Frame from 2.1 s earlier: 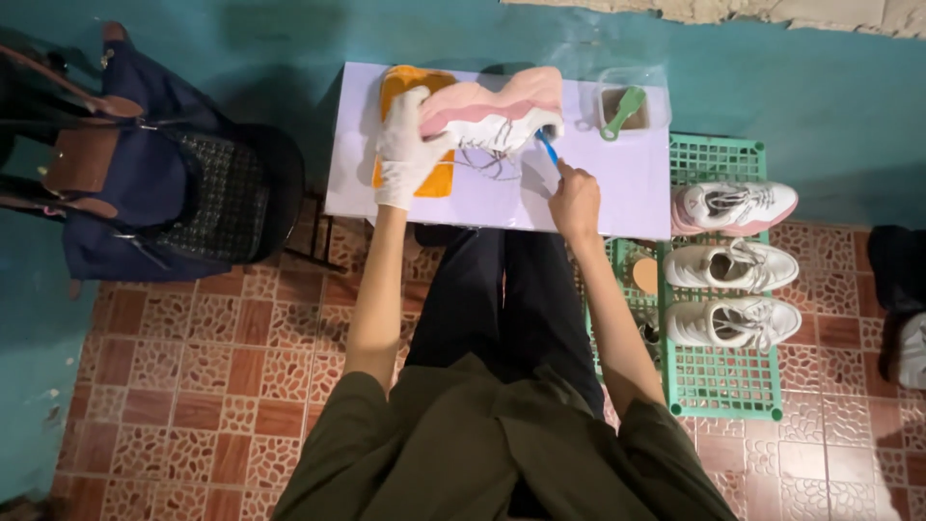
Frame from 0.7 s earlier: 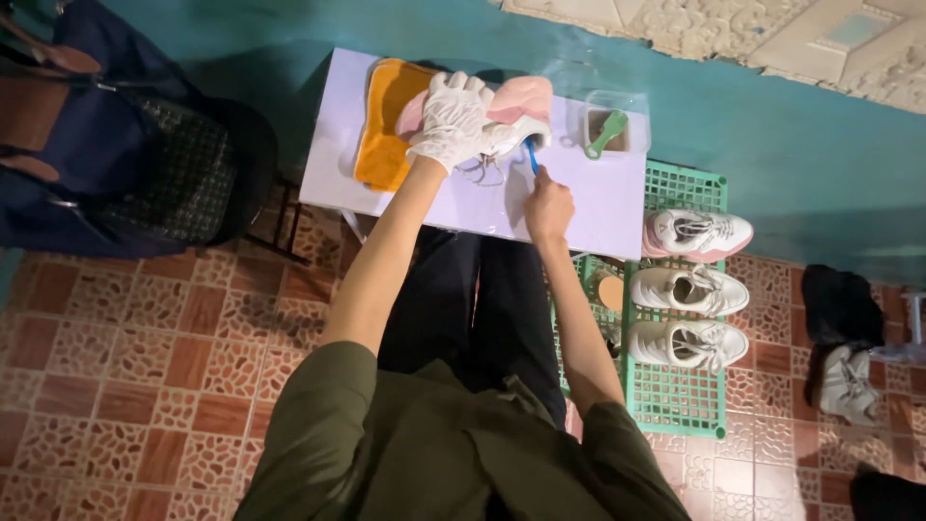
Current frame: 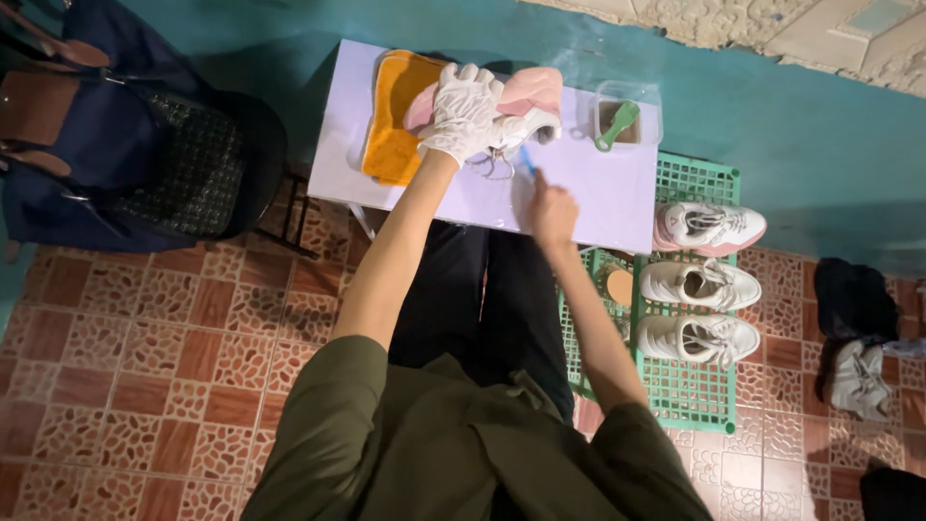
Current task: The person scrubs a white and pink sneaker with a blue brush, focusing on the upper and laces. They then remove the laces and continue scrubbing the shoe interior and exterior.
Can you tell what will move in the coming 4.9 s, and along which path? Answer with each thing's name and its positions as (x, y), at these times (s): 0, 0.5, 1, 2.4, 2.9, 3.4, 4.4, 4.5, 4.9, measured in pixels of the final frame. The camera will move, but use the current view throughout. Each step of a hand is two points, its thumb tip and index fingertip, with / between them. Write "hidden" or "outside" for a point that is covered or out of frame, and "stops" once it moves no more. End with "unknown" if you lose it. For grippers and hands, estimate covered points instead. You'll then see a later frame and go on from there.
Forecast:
white and pink sneaker: (495, 110) (494, 117) (495, 117) (501, 147) (503, 153) (502, 164) (509, 157) stops
blue toothbrush: (531, 172) (543, 163) (531, 169) (562, 181) (568, 192) (577, 211) stops
left hand: (526, 125)/(488, 103) (524, 126)/(490, 102) (518, 126)/(488, 100) (534, 152)/(542, 150) (499, 140)/(489, 136) (481, 78)/(486, 102) (487, 64)/(476, 95) (514, 48)/(505, 68) (549, 42)/(540, 50)
right hand: (531, 192)/(537, 170) (548, 187)/(544, 168) (534, 193)/(535, 167) (564, 200)/(571, 200) (516, 141)/(520, 122) (533, 101)/(533, 109) (569, 107)/(572, 93) (548, 105)/(546, 93) (539, 93)/(536, 99)

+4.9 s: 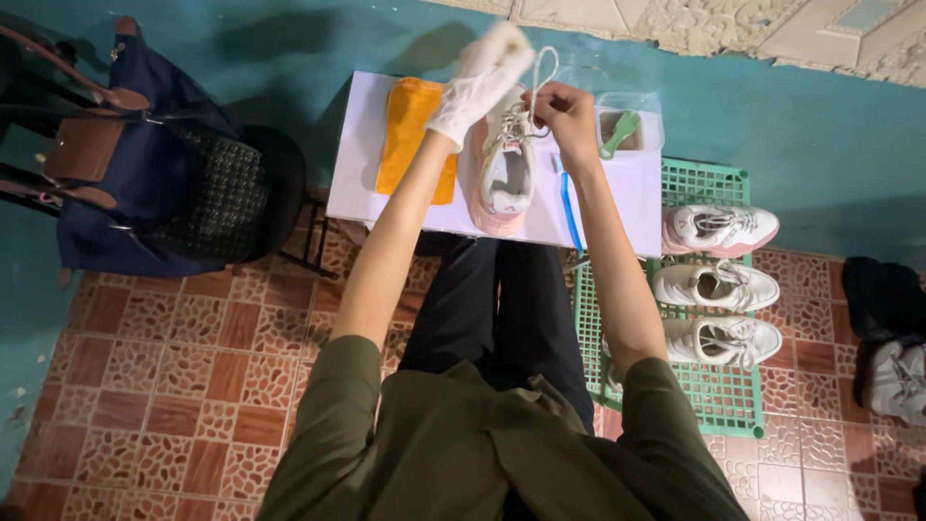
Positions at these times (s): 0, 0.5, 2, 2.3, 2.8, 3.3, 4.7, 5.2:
left hand: (534, 50)/(526, 58) (527, 108)/(526, 105) (501, 116)/(501, 125) (460, 118)/(461, 128) (452, 131)/(462, 125) (487, 139)/(485, 144) (503, 139)/(493, 133) (482, 138)/(474, 151)
right hand: (529, 100)/(527, 105) (539, 99)/(553, 86) (559, 99)/(542, 108) (586, 126)/(575, 134) (598, 169)/(589, 137) (542, 152)/(541, 151) (542, 140)/(532, 152) (535, 161)/(539, 159)

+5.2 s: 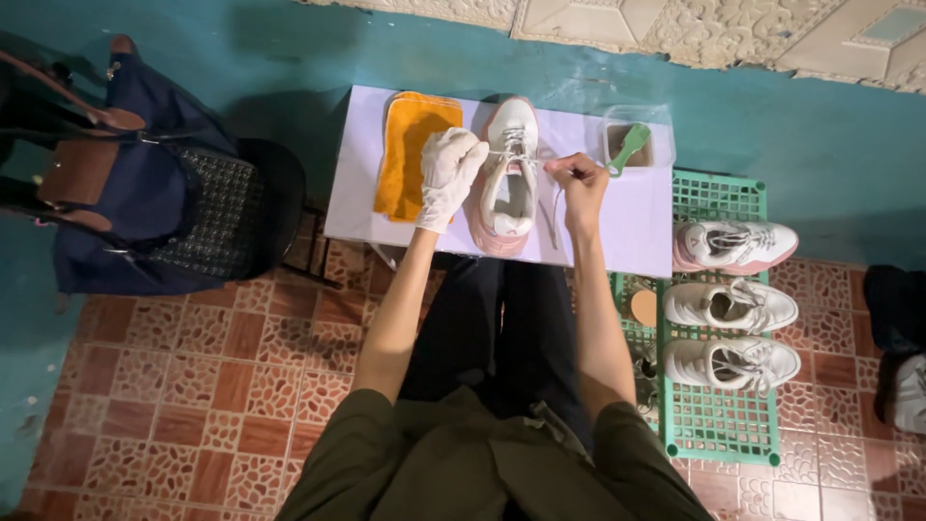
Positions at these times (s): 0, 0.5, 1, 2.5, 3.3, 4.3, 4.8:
white and pink sneaker: (506, 177) (509, 169) (509, 167) (510, 165) (508, 165) (511, 159) (512, 158)
left hand: (488, 144)/(481, 156) (499, 133)/(511, 132) (518, 113)/(531, 119) (517, 120)/(512, 118) (511, 115)/(507, 120) (486, 129)/(488, 140) (488, 131)/(489, 132)
right hand: (543, 166)/(547, 163) (552, 156)/(556, 152) (547, 108)/(547, 124) (531, 112)/(534, 116) (526, 124)/(529, 117) (550, 142)/(549, 144) (555, 159)/(560, 162)

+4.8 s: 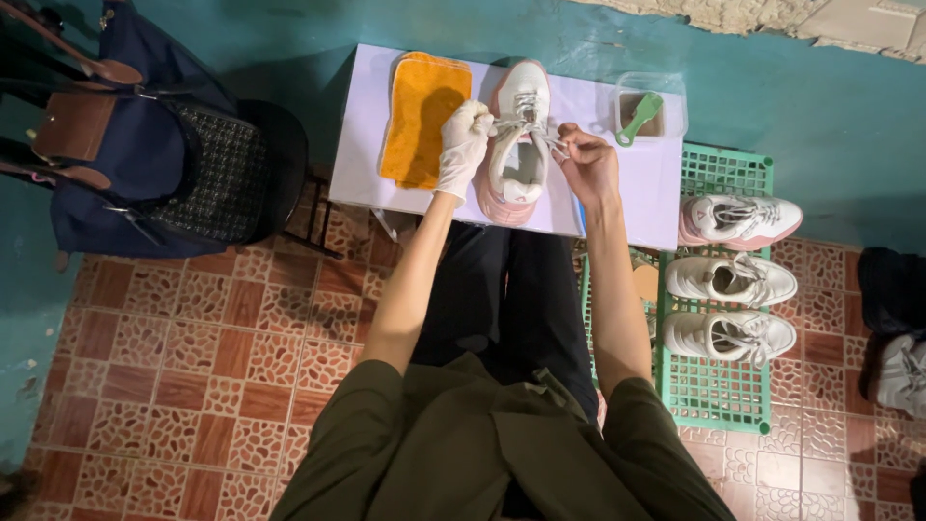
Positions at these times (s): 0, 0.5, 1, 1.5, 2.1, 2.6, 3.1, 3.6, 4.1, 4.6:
left hand: (491, 114)/(493, 115) (488, 112)/(480, 93) (486, 113)/(476, 101) (494, 115)/(493, 112) (487, 112)/(483, 104) (533, 134)/(531, 101) (504, 124)/(508, 100) (525, 123)/(518, 108) (527, 131)/(530, 119) (534, 137)/(529, 125)
right hand: (562, 147)/(567, 150) (563, 126)/(560, 128) (547, 146)/(557, 138) (561, 138)/(559, 151) (569, 142)/(564, 148) (556, 131)/(556, 137) (555, 164)/(557, 156) (571, 151)/(555, 130) (522, 165)/(539, 157) (562, 146)/(559, 144)

